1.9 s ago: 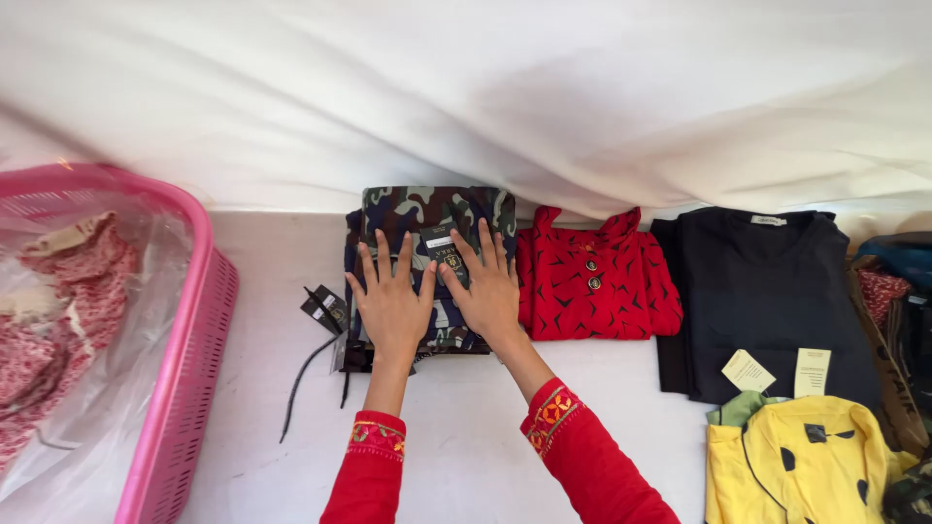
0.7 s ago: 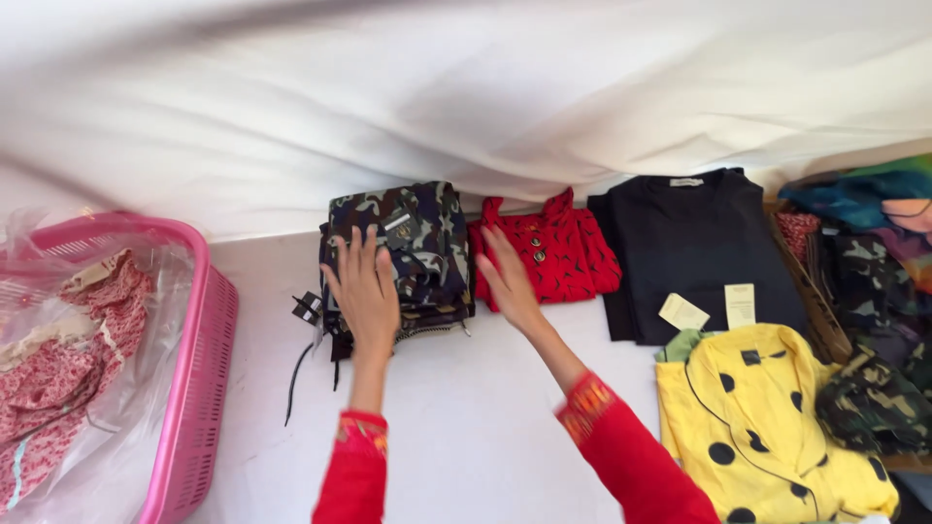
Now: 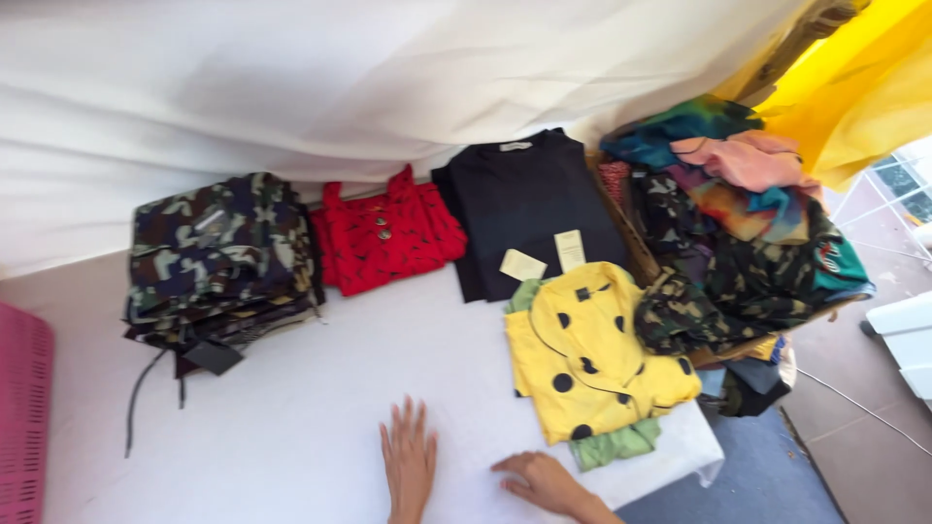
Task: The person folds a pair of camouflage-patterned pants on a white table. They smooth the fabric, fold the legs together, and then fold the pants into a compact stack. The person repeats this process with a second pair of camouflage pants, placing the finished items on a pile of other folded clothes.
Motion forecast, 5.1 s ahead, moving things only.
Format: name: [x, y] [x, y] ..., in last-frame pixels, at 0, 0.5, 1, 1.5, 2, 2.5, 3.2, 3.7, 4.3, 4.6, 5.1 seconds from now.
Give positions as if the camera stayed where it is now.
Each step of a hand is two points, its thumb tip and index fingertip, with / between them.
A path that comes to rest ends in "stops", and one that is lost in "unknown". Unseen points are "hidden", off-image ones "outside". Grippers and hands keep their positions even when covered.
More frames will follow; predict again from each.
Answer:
green and tan camouflage pants: [684, 311] [667, 313] [679, 302] [829, 212] [427, 375] [406, 415] [340, 441] [281, 393] [320, 498] [320, 493] [281, 441]
left hand: [434, 434]/[419, 404] [448, 400]/[426, 376] [451, 402]/[431, 379] [450, 404]/[432, 385] [334, 470]/[348, 462] outside outside outside outside [177, 480]/[165, 461] [155, 429]/[127, 413]
right hand: [507, 483]/[498, 467] [686, 314]/[691, 304] [712, 286]/[712, 285] outside/[928, 113] [451, 518]/[451, 514] [485, 443]/[485, 434] [480, 365]/[469, 347] [535, 249]/[539, 246] [601, 430]/[600, 419] [490, 355]/[475, 344] [463, 275]/[464, 253]

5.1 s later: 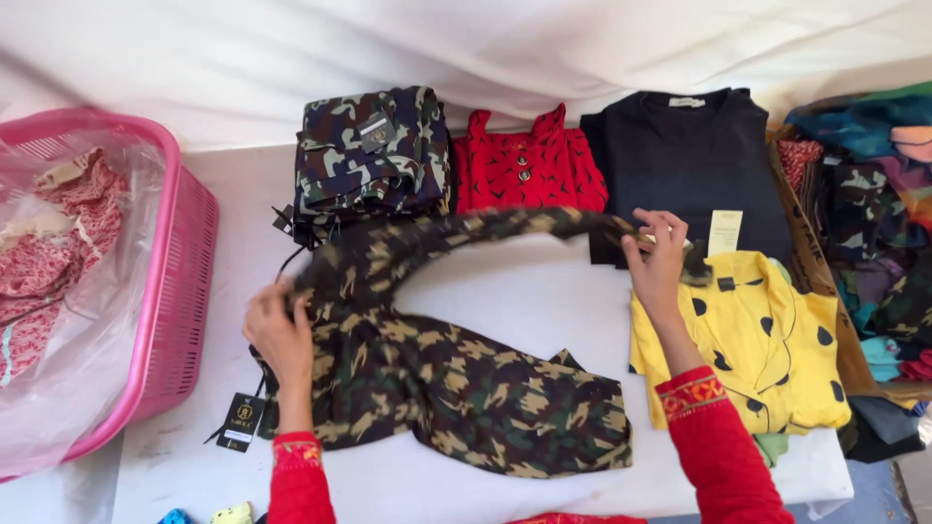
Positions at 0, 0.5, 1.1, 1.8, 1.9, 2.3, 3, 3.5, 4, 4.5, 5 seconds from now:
green and tan camouflage pants: [400, 346] [385, 346] [420, 345] [420, 345] [420, 339] [415, 339] [428, 307] [427, 344] [419, 363] [433, 369] [443, 373]
left hand: [314, 305]/[296, 285] [276, 430]/[235, 444] [302, 430]/[264, 443] [227, 402]/[190, 415] [212, 402]/[181, 414] [224, 414]/[214, 409] [227, 367]/[199, 365] [210, 417]/[178, 417] [226, 430]/[180, 440] [372, 335]/[385, 309] [382, 335]/[366, 314]
right hand: [627, 237]/[638, 214] [566, 399]/[570, 376] [630, 366]/[664, 337] [642, 309]/[636, 299] [665, 285]/[662, 266] [604, 332]/[583, 316] [732, 258]/[724, 254] [708, 362]/[703, 357] [730, 417]/[719, 391] [690, 340]/[688, 316] [697, 357]/[719, 335]

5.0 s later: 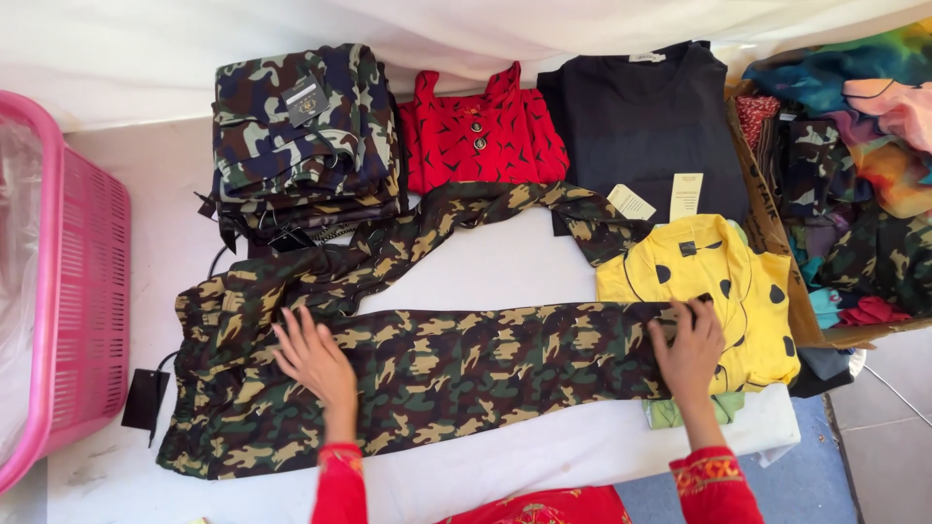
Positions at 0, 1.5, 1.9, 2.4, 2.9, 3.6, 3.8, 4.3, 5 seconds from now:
green and tan camouflage pants: [400, 357] [383, 350] [376, 351] [383, 350] [387, 351] [416, 365] [420, 367] stops
left hand: [328, 325]/[308, 305] [227, 287]/[215, 271] [225, 302]/[230, 282] [211, 300]/[208, 285] [241, 308]/[251, 272] [224, 440]/[206, 432] [210, 405]/[184, 413] [227, 387]/[192, 406] [227, 392]/[209, 406]
right hand: [654, 324]/[674, 302] [585, 206]/[587, 182] [638, 221]/[633, 210] [618, 231]/[613, 221] [588, 252]/[583, 237] [682, 343]/[675, 335] [652, 317]/[650, 307] [648, 291]/[650, 285] [652, 287]/[661, 287]

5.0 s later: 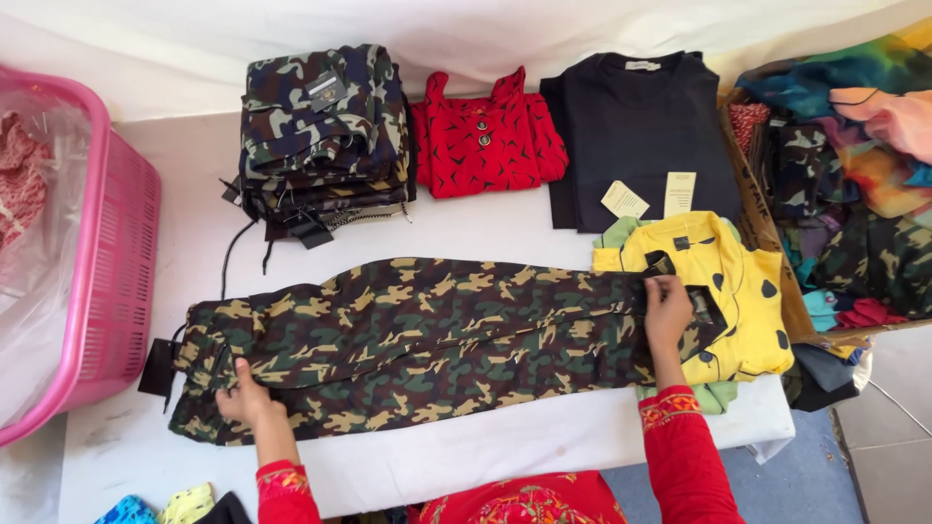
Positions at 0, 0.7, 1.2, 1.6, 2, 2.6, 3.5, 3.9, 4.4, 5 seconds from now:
green and tan camouflage pants: [430, 342] [428, 365] [441, 364] [443, 354] [437, 357] [432, 369] [431, 369] [433, 353] stops
left hand: [240, 361]/[222, 374] [206, 443]/[170, 466] [437, 333]/[435, 323] [443, 340]/[428, 322] [460, 416]/[464, 395] [334, 370]/[332, 363] [361, 317]/[351, 313] [350, 302]/[335, 292] [249, 442]/[222, 461] [219, 431]/[181, 439]
right hand: [649, 277]/[658, 278] [723, 338]/[731, 330] [739, 341]/[733, 312] [732, 337]/[714, 328] [715, 338]/[704, 328] [656, 336]/[671, 312] [701, 327]/[707, 318] [721, 295]/[732, 289] [692, 333]/[659, 298] [741, 345]/[733, 339]

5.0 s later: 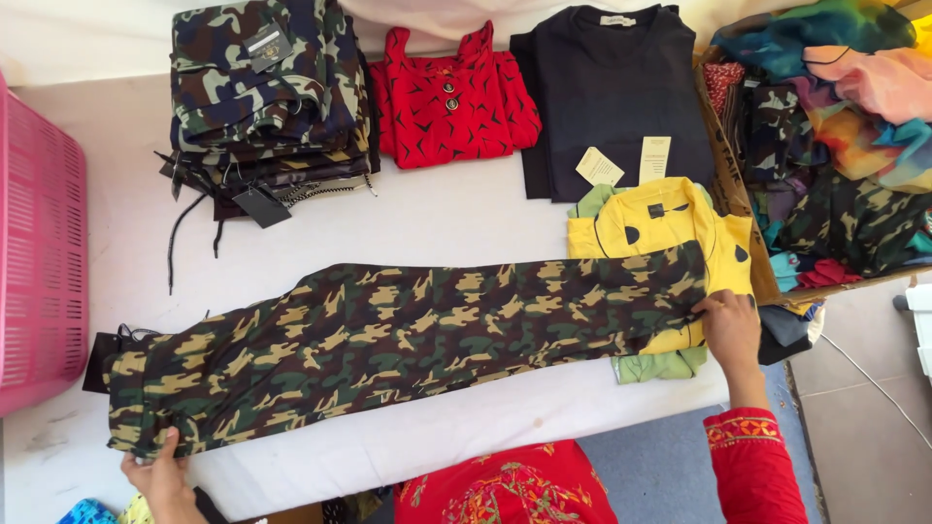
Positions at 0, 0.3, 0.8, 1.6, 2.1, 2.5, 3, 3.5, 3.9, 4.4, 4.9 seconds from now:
green and tan camouflage pants: [400, 335] [401, 334] [404, 334] [405, 333] [403, 333] [408, 332] [408, 327] [411, 321] stops
left hand: [174, 426]/[131, 437] [208, 411]/[147, 461] [305, 393]/[278, 385] [210, 433]/[175, 455] [177, 431]/[168, 428] [192, 421]/[164, 459] [385, 351]/[353, 336] [397, 349]/[371, 322] [426, 345]/[408, 321] [524, 328]/[512, 309] [582, 284]/[541, 272]
right hand: [705, 314]/[697, 308] [678, 306]/[693, 312] [680, 307]/[708, 286] [692, 297]/[711, 291] [696, 310]/[688, 290] [693, 303]/[704, 293] [631, 333]/[657, 307] [685, 319]/[701, 308] [618, 304]/[622, 291] [679, 298]/[684, 275] [692, 320]/[692, 316]

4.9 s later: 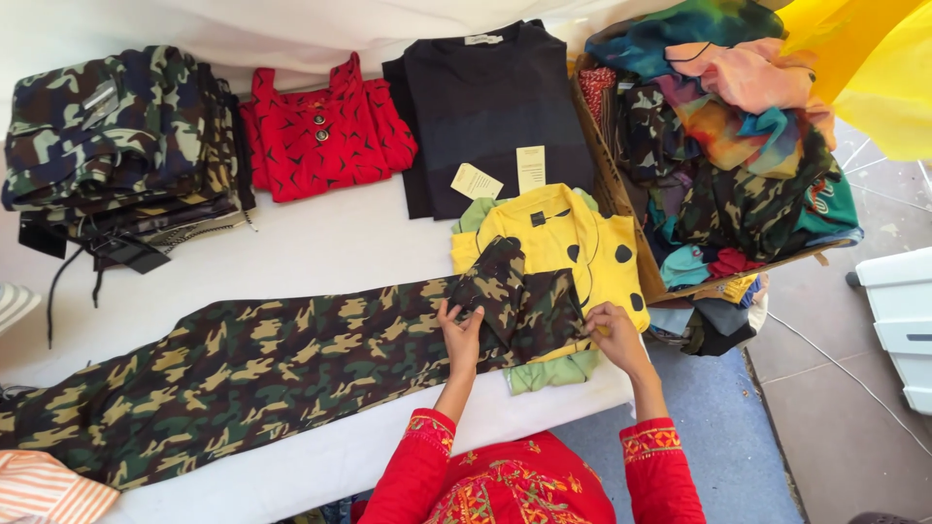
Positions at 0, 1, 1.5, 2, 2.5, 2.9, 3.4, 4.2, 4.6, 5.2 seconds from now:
green and tan camouflage pants: [299, 361] [288, 360] [287, 371] [297, 368] [324, 365] [343, 354] [335, 360] [339, 363] [345, 358] [271, 374]
orange and white striped shirt: [47, 491] [47, 491] [47, 491] [47, 491] [47, 491] outside outside outside stops
left hand: [480, 308]/[444, 299] [577, 364]/[576, 321] [434, 393]/[420, 360] [350, 432]/[347, 413] [285, 432]/[275, 416] [61, 494]/outside outside [359, 398]/[339, 365] [365, 413]/[350, 376] [372, 412]/[374, 394]
right hand: [589, 332]/[589, 328] [568, 309]/[583, 284] [568, 279]/[580, 262] [565, 283]/[584, 279] [561, 291]/[588, 284] [570, 291]/[582, 287] [572, 299]/[585, 293] [581, 294]/[606, 290] [591, 289]/[615, 287] [423, 341]/[441, 309]

